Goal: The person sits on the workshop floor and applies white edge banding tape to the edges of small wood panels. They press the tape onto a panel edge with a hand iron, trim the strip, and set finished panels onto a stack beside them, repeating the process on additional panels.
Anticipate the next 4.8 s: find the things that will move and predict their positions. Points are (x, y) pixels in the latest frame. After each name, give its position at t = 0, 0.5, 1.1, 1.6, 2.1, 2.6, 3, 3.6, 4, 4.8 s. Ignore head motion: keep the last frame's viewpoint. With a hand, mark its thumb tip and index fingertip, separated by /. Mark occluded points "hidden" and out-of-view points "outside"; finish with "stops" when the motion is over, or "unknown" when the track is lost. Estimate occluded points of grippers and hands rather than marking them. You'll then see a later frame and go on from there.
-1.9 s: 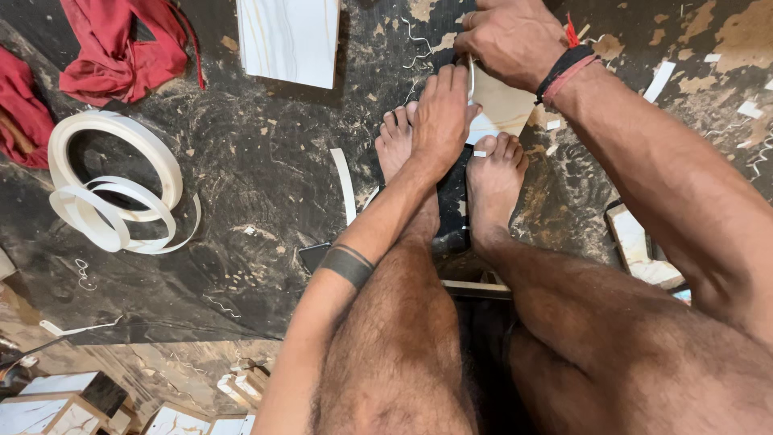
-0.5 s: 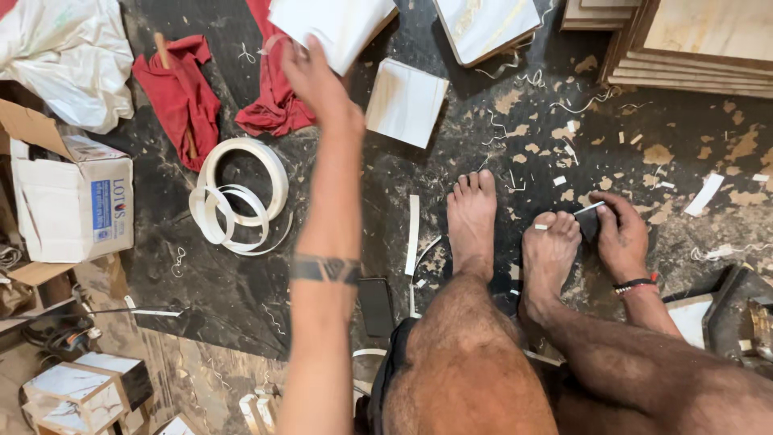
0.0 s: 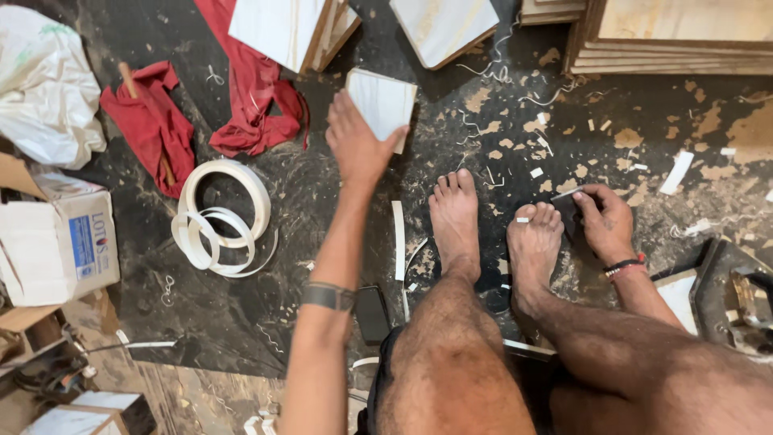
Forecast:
white marble-patterned square panel: (380, 106) (498, 127) (538, 171) (536, 174) (534, 172) (538, 169) (538, 170) (528, 166) (533, 169) (535, 168)
flat metal scraper blade: (569, 205) (572, 214) (559, 207) (561, 166) (562, 185) (564, 205) (656, 131) (573, 176) (561, 200) (656, 143)
left hand: (401, 126)/(337, 90) (508, 160)/(471, 101) (515, 199)/(523, 144) (514, 200)/(528, 145) (502, 182)/(540, 138) (511, 177)/(540, 136) (514, 179)/(541, 134) (507, 163)/(505, 128) (513, 163)/(531, 125) (519, 166)/(536, 126)
right hand: (579, 196)/(580, 192) (591, 186)/(589, 184) (573, 194)/(575, 188) (573, 149)/(571, 143) (583, 142)/(575, 144) (575, 189)/(572, 183) (562, 131)/(557, 130) (579, 162)/(574, 157) (577, 189)/(574, 180) (571, 135)/(561, 131)

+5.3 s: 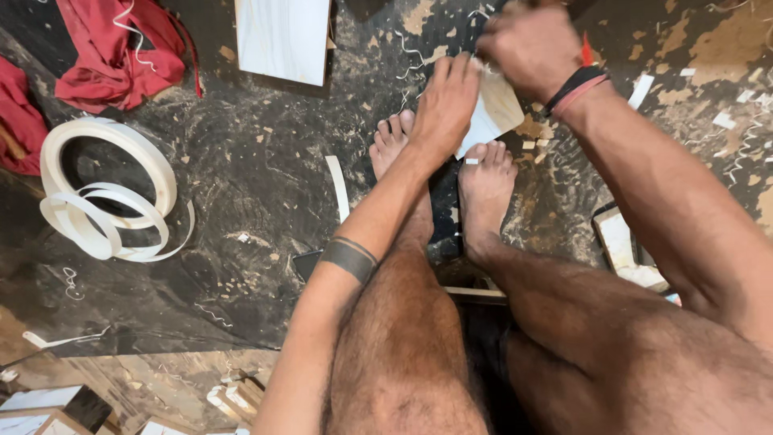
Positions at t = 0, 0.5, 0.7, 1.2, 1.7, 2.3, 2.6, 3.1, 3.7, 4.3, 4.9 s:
white marble-patterned square panel: (486, 109) (470, 114) (408, 40) outside stops
white marble-patterned square panel: (283, 35) (283, 35) (283, 35) (283, 35) (291, 18) (500, 86) (501, 83) (488, 120) (486, 118) (483, 113) (511, 110)
flat metal scraper blade: (569, 105) (535, 138) (532, 143) (531, 140) (527, 143) (518, 142) (525, 144) (515, 153) (524, 110) (517, 103) (546, 138)
left hand: (456, 97)/(472, 61) (463, 101)/(455, 70) (377, 38)/(368, 18) outside (333, 41)/outside (447, 117)/(458, 70) (460, 139)/(454, 111) (462, 123)/(468, 64) (459, 128)/(445, 71) (463, 128)/(453, 74) (483, 83)/(512, 47)
right hand: (492, 55)/(492, 56) (555, 125)/(556, 116) (546, 128)/(543, 121) (545, 123)/(542, 117) (541, 125)/(540, 119) (533, 128)/(534, 120) (540, 133)/(554, 104) (524, 137)/(525, 124) (531, 93)/(532, 86) (517, 86)/(516, 85) (556, 123)/(550, 112)

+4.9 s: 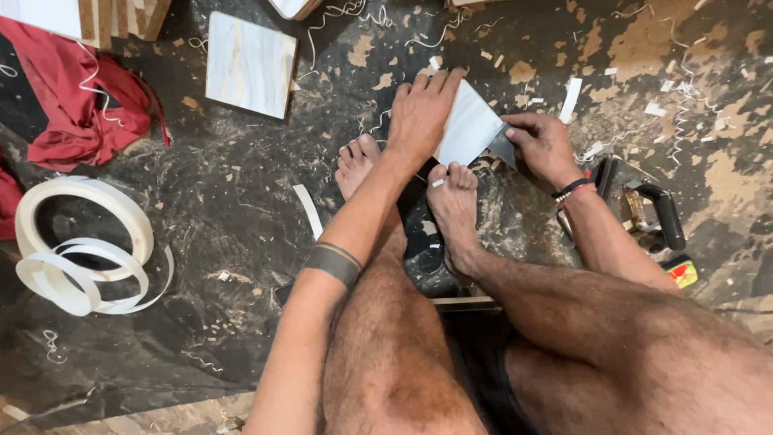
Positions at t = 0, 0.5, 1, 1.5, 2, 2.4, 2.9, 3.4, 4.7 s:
white marble-patterned square panel: (461, 123) (467, 123) (466, 125) (463, 124) (459, 124) (436, 119) (435, 123) (435, 123) outside
white marble-patterned square panel: (250, 65) (250, 65) (250, 65) (250, 65) (250, 65) (250, 65) (250, 65) (250, 65) (249, 45)
flat metal scraper blade: (504, 146) (511, 187) (488, 162) (560, 132) (479, 101) (469, 146) (542, 125) (482, 102) hidden
left hand: (436, 103)/(456, 68) (435, 101)/(462, 72) (440, 114)/(463, 81) (448, 116)/(463, 81) (440, 115)/(450, 82) (438, 108)/(424, 70) (435, 124)/(433, 73) (435, 121)/(422, 83) (288, 94)/(223, 45)
right hand: (509, 131)/(503, 122) (518, 153)/(513, 141) (499, 148)/(499, 140) (488, 91)/(483, 84) (484, 85)/(472, 78) (479, 131)/(474, 125) (466, 107)/(460, 97) (494, 77)/(498, 77) (492, 138)/(491, 127)

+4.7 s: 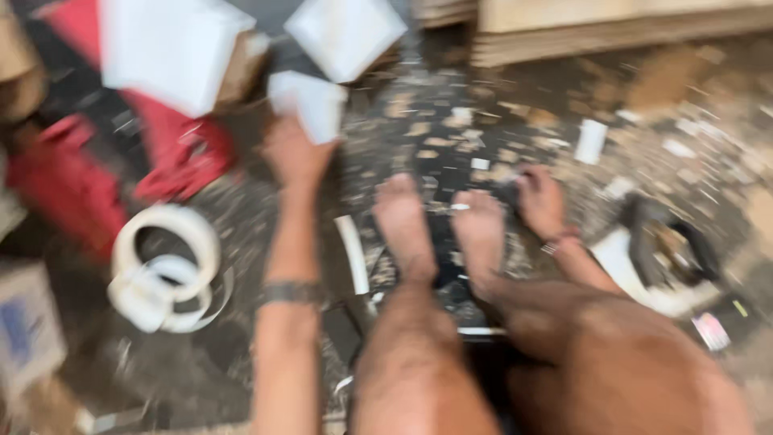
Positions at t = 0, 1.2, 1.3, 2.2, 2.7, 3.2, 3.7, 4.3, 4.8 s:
white marble-patterned square panel: (308, 104) (465, 168) (459, 163) (471, 166) (474, 165) (468, 164) (483, 168) (467, 169) (478, 165)
flat metal scraper blade: hidden (511, 192) (514, 195) (509, 197) (505, 190) (480, 145) (506, 160) (508, 150) (505, 183)
left hand: (337, 142)/(288, 104) (459, 191)/(460, 141) (463, 183)/(445, 131) (470, 181)/(452, 133) (470, 182)/(455, 132) (467, 181)/(453, 132) (476, 177)/(501, 136) (462, 174)/(437, 130) (463, 170)/(466, 123)
right hand: (520, 178)/(519, 168) (517, 179)/(517, 172) (518, 179)/(517, 173) (518, 183)/(516, 177) (519, 176)/(520, 171) (486, 129)/(486, 131) (519, 147)/(519, 143) (513, 136)/(506, 131) (522, 172)/(519, 165)

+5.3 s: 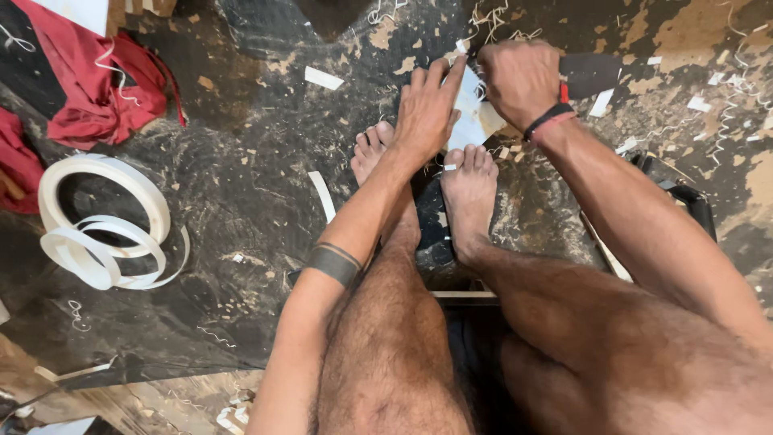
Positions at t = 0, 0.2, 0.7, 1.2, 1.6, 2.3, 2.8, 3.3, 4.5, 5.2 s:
white marble-patterned square panel: (469, 109) (469, 111) (471, 111) (460, 113) (357, 43) outside outside outside outside hidden
flat metal scraper blade: (586, 75) (587, 83) (568, 77) (535, 152) (528, 153) (539, 204) (542, 219) (542, 219) hidden hidden
white edge banding strip: (324, 196) (324, 196) (324, 196) (324, 196) (324, 196) (324, 196) (324, 196) (324, 196) (324, 196) (277, 300)
left hand: (453, 113)/(459, 56) (454, 115)/(456, 56) (458, 118)/(456, 57) (455, 106)/(434, 67) (305, 59)/(295, 41) (337, 135)/(338, 118) (435, 113)/(441, 100) (364, 92)/(353, 71) (316, 203)/(278, 191) (328, 213)/(310, 214)
right hand: (493, 67)/(490, 68) (486, 61)/(491, 64) (480, 62)/(478, 55) (554, 124)/(553, 121) (540, 123)/(539, 118) (530, 176)/(551, 152) (529, 80)/(533, 71) (465, 118)/(456, 83) (507, 108)/(497, 113) (544, 125)/(539, 122)

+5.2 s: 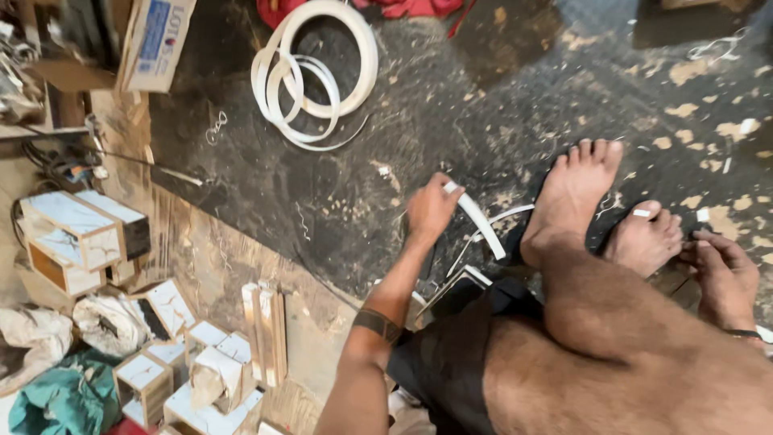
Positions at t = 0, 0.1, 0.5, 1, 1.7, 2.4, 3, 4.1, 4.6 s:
white edge banding strip: (479, 220) (388, 88) (388, 88) (388, 88) (388, 88) (388, 88) (388, 88) hidden hidden
long white edge banding strip: (489, 225) (489, 225) (503, 204) (490, 124) (477, 142) (477, 142) (483, 108) (425, 93) hidden
short white edge banding strip: hidden hidden (394, 288) (394, 288) (399, 287) (379, 199) (472, 145) (420, 114) (337, 274)
left hand: (465, 187)/(445, 179) (466, 193)/(442, 176) (465, 227)/(459, 230) (474, 162)/(479, 170) (411, 285)/(404, 289) (389, 216)/(388, 209) (465, 162)/(456, 147) (420, 120)/(411, 113) (358, 288)/(351, 294)
right hand: (705, 244)/(700, 239) (706, 248)/(703, 244) (711, 250)/(707, 244) (696, 246)/(690, 238) (696, 250)/(694, 245) (692, 251)/(688, 247) (689, 249)/(682, 245) (699, 258)/(693, 253) unknown

